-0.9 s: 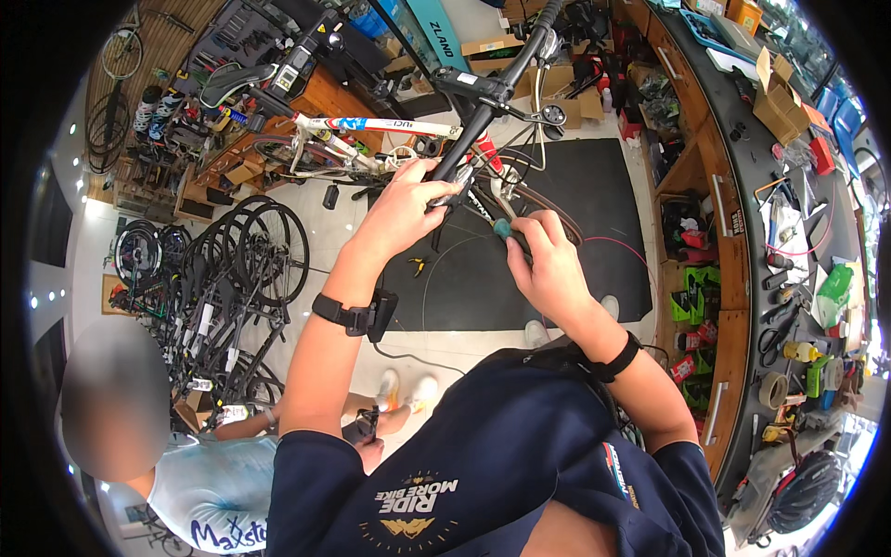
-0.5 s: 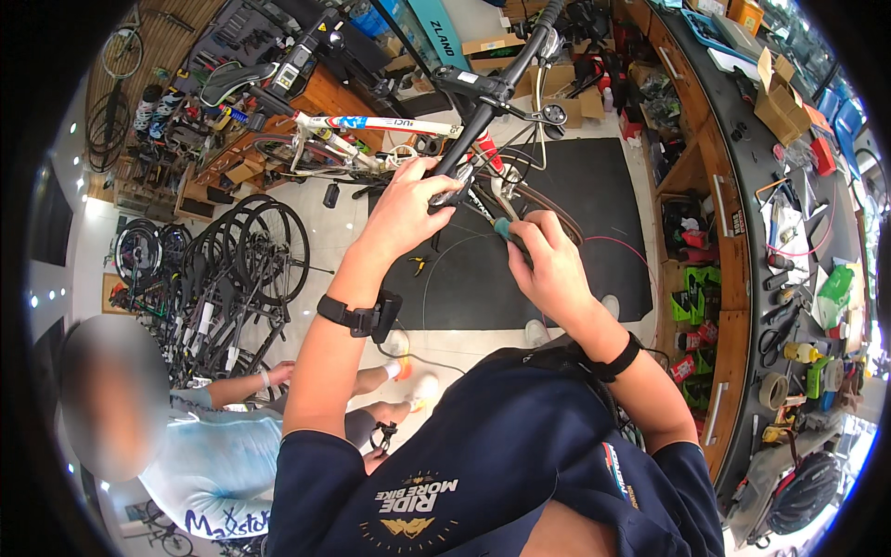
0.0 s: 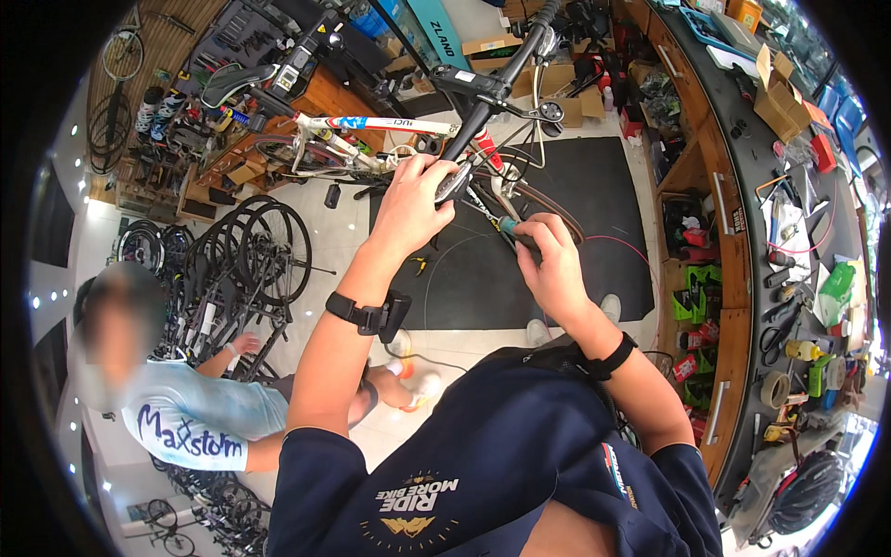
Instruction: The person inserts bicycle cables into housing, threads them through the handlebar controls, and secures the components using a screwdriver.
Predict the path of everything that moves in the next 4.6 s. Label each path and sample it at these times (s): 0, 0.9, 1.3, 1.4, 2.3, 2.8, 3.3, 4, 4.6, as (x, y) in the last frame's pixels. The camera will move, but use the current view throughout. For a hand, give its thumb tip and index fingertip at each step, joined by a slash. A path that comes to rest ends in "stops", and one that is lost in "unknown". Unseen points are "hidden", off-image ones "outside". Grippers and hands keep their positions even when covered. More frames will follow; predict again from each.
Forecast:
screwdriver with teal and black handle: (507, 224) (492, 234) (500, 228) (503, 228) (493, 212) (488, 217) hidden hidden (489, 232)
left hand: (447, 203)/(452, 170) (446, 201)/(453, 169) (447, 202)/(454, 169) (447, 202)/(454, 169) (433, 204)/(443, 170) (432, 205)/(447, 170) (435, 206)/(452, 171) (431, 212)/(450, 176) (442, 219)/(457, 185)
right hand: (522, 246)/(521, 230) (504, 271)/(494, 251) (507, 249)/(518, 225) (510, 244)/(521, 225) (473, 240)/(491, 231) (475, 242)/(485, 235) (476, 252)/(487, 245) (472, 252)/(486, 244) (490, 249)/(504, 235)

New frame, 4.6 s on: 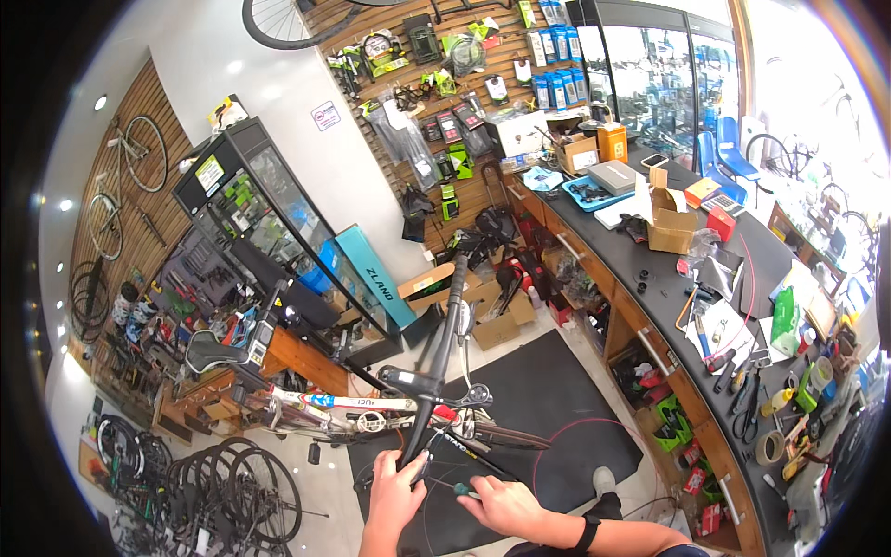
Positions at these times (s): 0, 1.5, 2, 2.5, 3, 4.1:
screwdriver with teal and black handle: (461, 489) (465, 493) (459, 494) (461, 494) (540, 453) (529, 346)
left hand: (421, 485)/(424, 458) (422, 484)/(426, 457) (420, 482)/(420, 455) (419, 483)/(418, 455) (415, 486)/(404, 467) (543, 355)/(531, 354)
right hand: (465, 501)/(474, 487) (462, 496)/(474, 491) (454, 493)/(467, 504) (454, 489)/(465, 504) (539, 455)/(551, 457) (538, 341)/(534, 347)

